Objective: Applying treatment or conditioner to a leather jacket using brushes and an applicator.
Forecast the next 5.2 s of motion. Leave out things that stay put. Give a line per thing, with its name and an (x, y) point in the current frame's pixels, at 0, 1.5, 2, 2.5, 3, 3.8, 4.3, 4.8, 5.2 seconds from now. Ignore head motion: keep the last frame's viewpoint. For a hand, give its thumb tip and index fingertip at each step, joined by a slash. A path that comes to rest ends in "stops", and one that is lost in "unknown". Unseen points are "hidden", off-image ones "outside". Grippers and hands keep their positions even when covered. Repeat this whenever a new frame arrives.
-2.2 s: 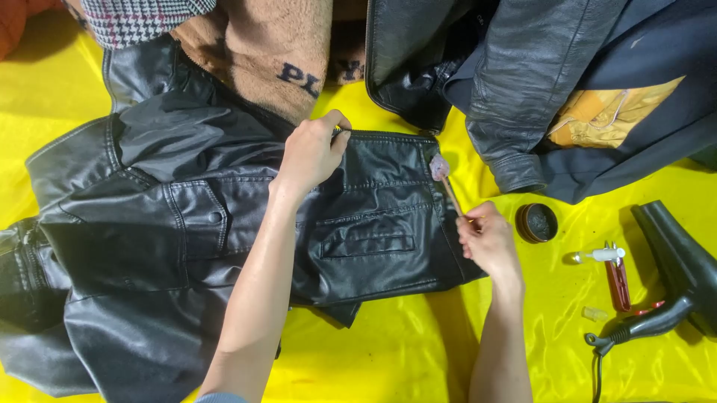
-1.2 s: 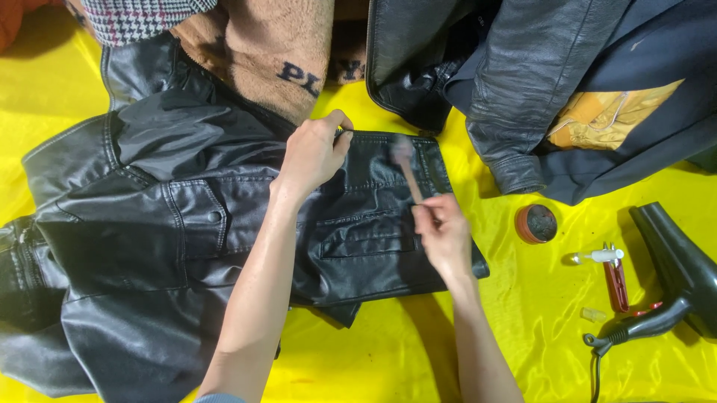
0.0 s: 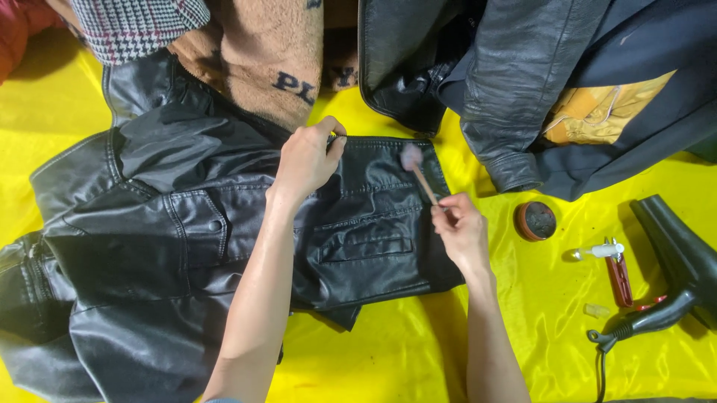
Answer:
wooden stick sponge applicator: (423, 182) (401, 187) (386, 187) (386, 200) (377, 191) (377, 202) (384, 190) (420, 189) (393, 199)
right hand: (437, 208)/(440, 206) (413, 211)/(419, 209) (398, 216)/(401, 215) (401, 229)/(402, 226) (388, 224)/(392, 215) (402, 226)/(399, 222) (403, 216)/(403, 209) (438, 211)/(438, 207) (417, 225)/(415, 218)

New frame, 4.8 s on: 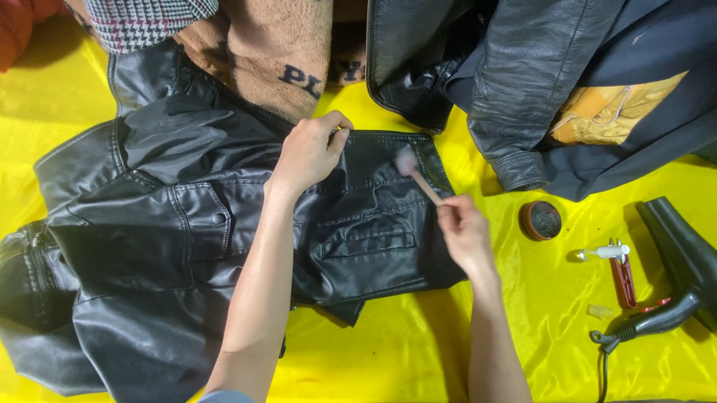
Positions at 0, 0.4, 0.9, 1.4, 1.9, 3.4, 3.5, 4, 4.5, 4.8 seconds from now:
wooden stick sponge applicator: (425, 187) (397, 197) (390, 185) (421, 183) (425, 189) (429, 183) (402, 181) (415, 176) (408, 188) (423, 191)
right hand: (443, 209)/(442, 205) (421, 223)/(419, 216) (409, 211)/(407, 206) (439, 211)/(436, 205) (447, 217)/(442, 210) (445, 214)/(443, 207) (419, 213)/(414, 207) (428, 203)/(425, 194) (421, 217)/(417, 211) (433, 221)/(433, 216)

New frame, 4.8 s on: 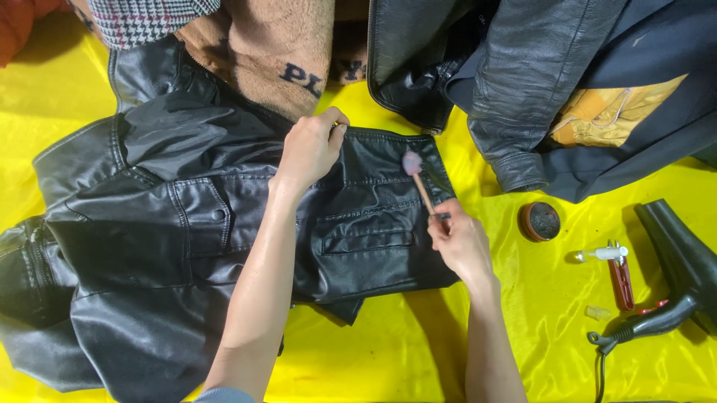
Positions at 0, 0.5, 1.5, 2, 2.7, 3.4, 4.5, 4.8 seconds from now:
wooden stick sponge applicator: (422, 190) (432, 189) (448, 183) (440, 173) (442, 182) (428, 187) (395, 183) (399, 198)
left hand: (343, 131)/(346, 126) (344, 130)/(345, 124) (348, 151)/(345, 127) (350, 149)/(347, 126) (348, 148)/(346, 126) (351, 148)/(345, 125) (347, 123)/(347, 128) (347, 131)/(347, 112)
right hand: (432, 219)/(433, 214) (443, 219)/(442, 213) (469, 210)/(468, 205) (453, 201)/(452, 195) (464, 212)/(461, 203) (452, 218)/(448, 208) (411, 219)/(405, 211) (418, 233)/(416, 228)

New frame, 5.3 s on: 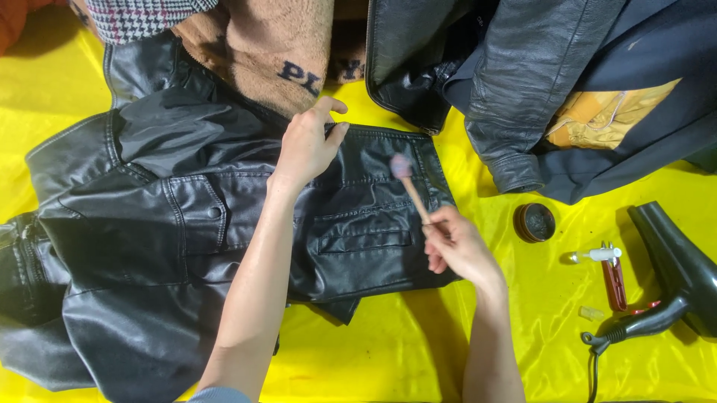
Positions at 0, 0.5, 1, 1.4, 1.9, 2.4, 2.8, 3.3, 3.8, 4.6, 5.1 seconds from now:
wooden stick sponge applicator: (413, 194) (430, 181) (441, 173) (425, 168) (419, 184) (442, 178) (415, 180) (534, 231) (553, 253) (560, 262) (560, 262)
small spray bottle with white top: (597, 255) (597, 255) (597, 255) (597, 255) (597, 255) (597, 255) (597, 255) (597, 255) (597, 255) (620, 257) (384, 177)
left hand: (345, 128)/(346, 108) (345, 129)/(346, 107) (347, 132)/(348, 113) (347, 132)/(348, 114) (341, 133)/(342, 118) (332, 142)/(333, 135) (349, 149)/(340, 140) (342, 145)/(329, 140) (342, 145)/(330, 140) (328, 144)/(334, 139) (332, 140)/(339, 132)
right hand: (426, 230)/(427, 222) (440, 211)/(438, 205) (452, 201)/(453, 194) (441, 195)/(439, 189) (440, 212)/(434, 208) (458, 204)/(454, 197) (432, 214)/(429, 208) (536, 274)/(534, 263) (563, 278)/(564, 273) (612, 250)/(623, 247) (385, 174)/(386, 149)

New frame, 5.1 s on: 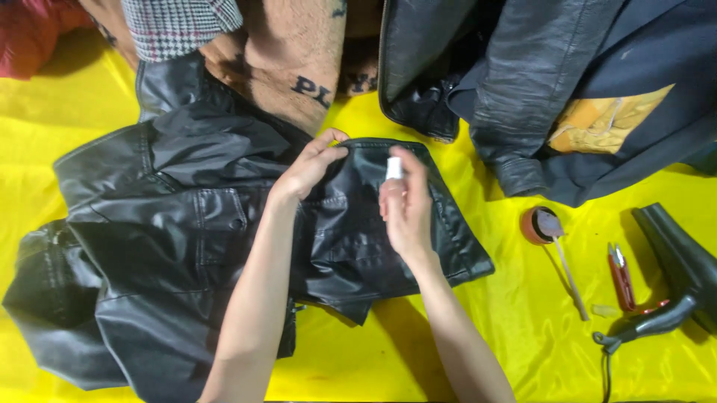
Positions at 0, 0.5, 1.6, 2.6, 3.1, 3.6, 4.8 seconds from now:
small spray bottle with white top: (393, 181) (443, 183) (445, 190) (478, 198) (478, 198) (481, 197) (467, 198)
left hand: (342, 148)/(348, 141) (351, 171)/(367, 142) (355, 167)/(376, 147) (365, 164)/(350, 152) (356, 172)/(360, 151) (369, 192)/(372, 163) (365, 184)/(367, 163)
right hand: (394, 178)/(394, 154) (430, 179)/(450, 153) (438, 185)/(437, 181) (473, 191)/(478, 184) (473, 191)/(477, 185) (476, 191)/(481, 183) (465, 197)/(475, 178)

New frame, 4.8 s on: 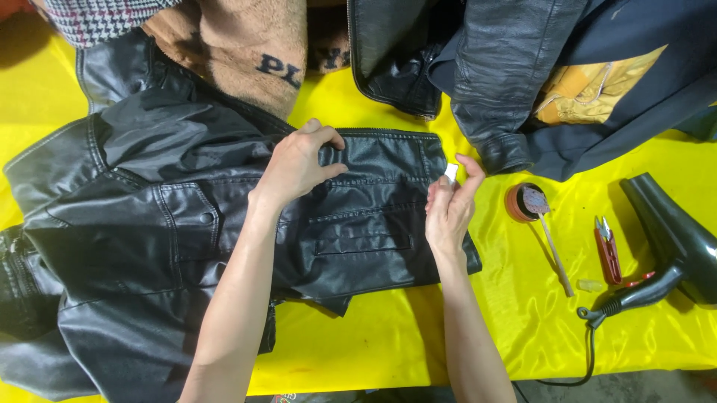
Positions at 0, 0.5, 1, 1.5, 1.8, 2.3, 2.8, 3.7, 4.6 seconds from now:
small spray bottle with white top: (448, 180) (445, 188) (433, 184) (450, 183) (434, 185) (428, 186) (440, 183) (428, 186) (398, 193)
left hand: (340, 171)/(341, 148) (339, 171)/(341, 148) (339, 171)/(341, 147) (339, 171)/(342, 144) (339, 171)/(343, 145) (339, 171)/(342, 145) (339, 171)/(343, 144) (343, 169)/(350, 143) (347, 166)/(356, 145)
right hand: (446, 180)/(457, 158) (454, 177)/(438, 164) (421, 180)/(438, 160) (442, 176)/(449, 163) (427, 177)/(431, 166) (419, 178)/(422, 168) (433, 174)/(435, 161) (421, 178)/(423, 164) (413, 191)/(392, 171)

